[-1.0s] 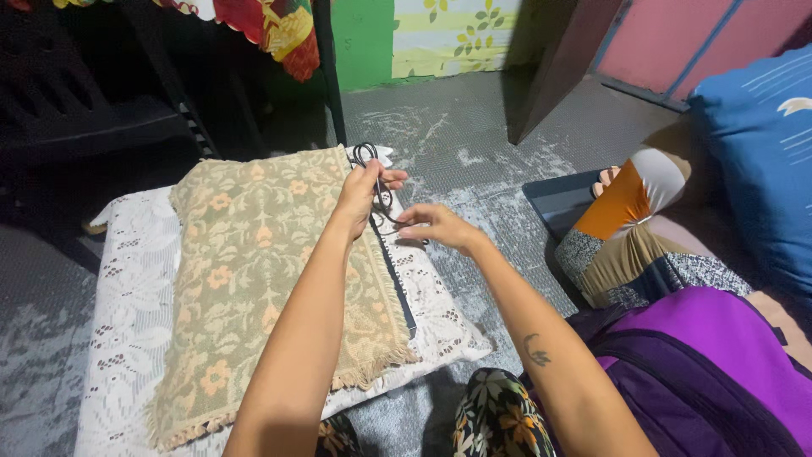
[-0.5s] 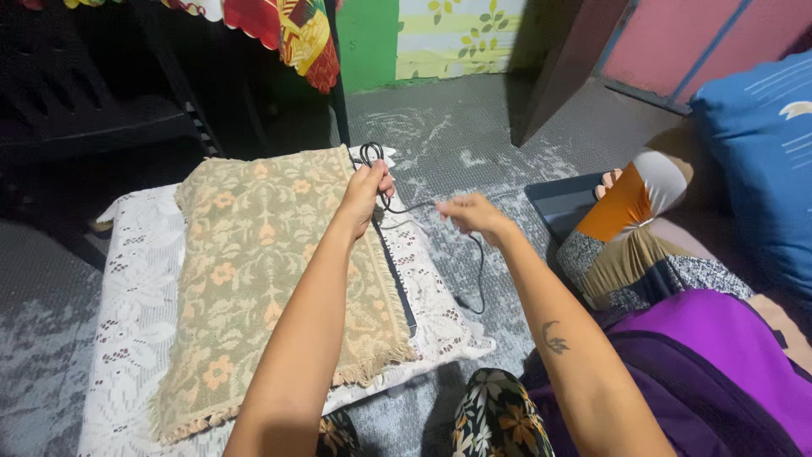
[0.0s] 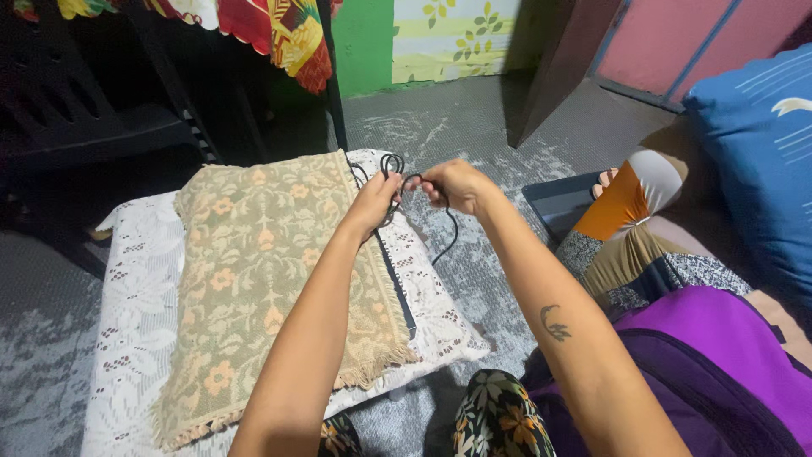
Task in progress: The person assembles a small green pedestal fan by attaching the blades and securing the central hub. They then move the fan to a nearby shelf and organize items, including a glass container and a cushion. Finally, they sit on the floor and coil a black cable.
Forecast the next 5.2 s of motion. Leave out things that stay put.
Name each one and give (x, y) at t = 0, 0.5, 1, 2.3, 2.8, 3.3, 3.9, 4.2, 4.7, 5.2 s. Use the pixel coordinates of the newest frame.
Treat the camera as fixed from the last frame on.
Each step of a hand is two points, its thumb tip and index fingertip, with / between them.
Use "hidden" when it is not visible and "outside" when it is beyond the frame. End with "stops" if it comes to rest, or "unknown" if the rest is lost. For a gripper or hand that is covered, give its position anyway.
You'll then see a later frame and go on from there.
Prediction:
left hand: (396, 177)/(405, 185) (406, 177)/(401, 181) (400, 173)/(406, 186) (388, 166)/(399, 176) (385, 167)/(395, 177) (382, 166)/(384, 166) (384, 167)/(392, 165) (389, 169)/(395, 166) (401, 176)/(406, 169) (392, 167)/(401, 177)
right hand: (422, 173)/(417, 183) (416, 161)/(419, 162) (432, 173)/(427, 159) (400, 197)/(406, 201) (396, 206)/(404, 210) (452, 236)/(450, 225) (489, 237)/(484, 228) (486, 233)/(483, 235) (449, 160)/(432, 192) (434, 133)/(415, 148)

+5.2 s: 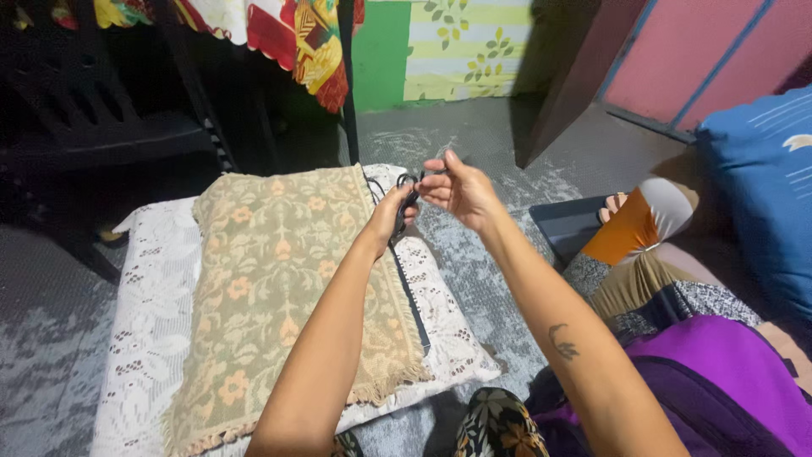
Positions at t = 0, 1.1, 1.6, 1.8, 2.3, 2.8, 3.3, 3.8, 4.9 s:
black power cable: (406, 199) (408, 198) (404, 199) (402, 189) (400, 191) (401, 192) (419, 186) stops
left hand: (406, 183)/(415, 193) (416, 187)/(424, 196) (408, 186)/(418, 185) (410, 184)/(419, 181) (405, 185)/(392, 169) (400, 183)/(407, 177) (421, 200)/(423, 187) (418, 188)/(432, 197) (425, 183)/(430, 197)
right hand: (450, 152)/(429, 165) (432, 175)/(429, 155) (426, 191)/(424, 180) (406, 206)/(418, 175) (398, 223)/(406, 185) (399, 218)/(408, 197) (415, 205)/(414, 188) (408, 219)/(414, 188) (421, 232)/(418, 208)

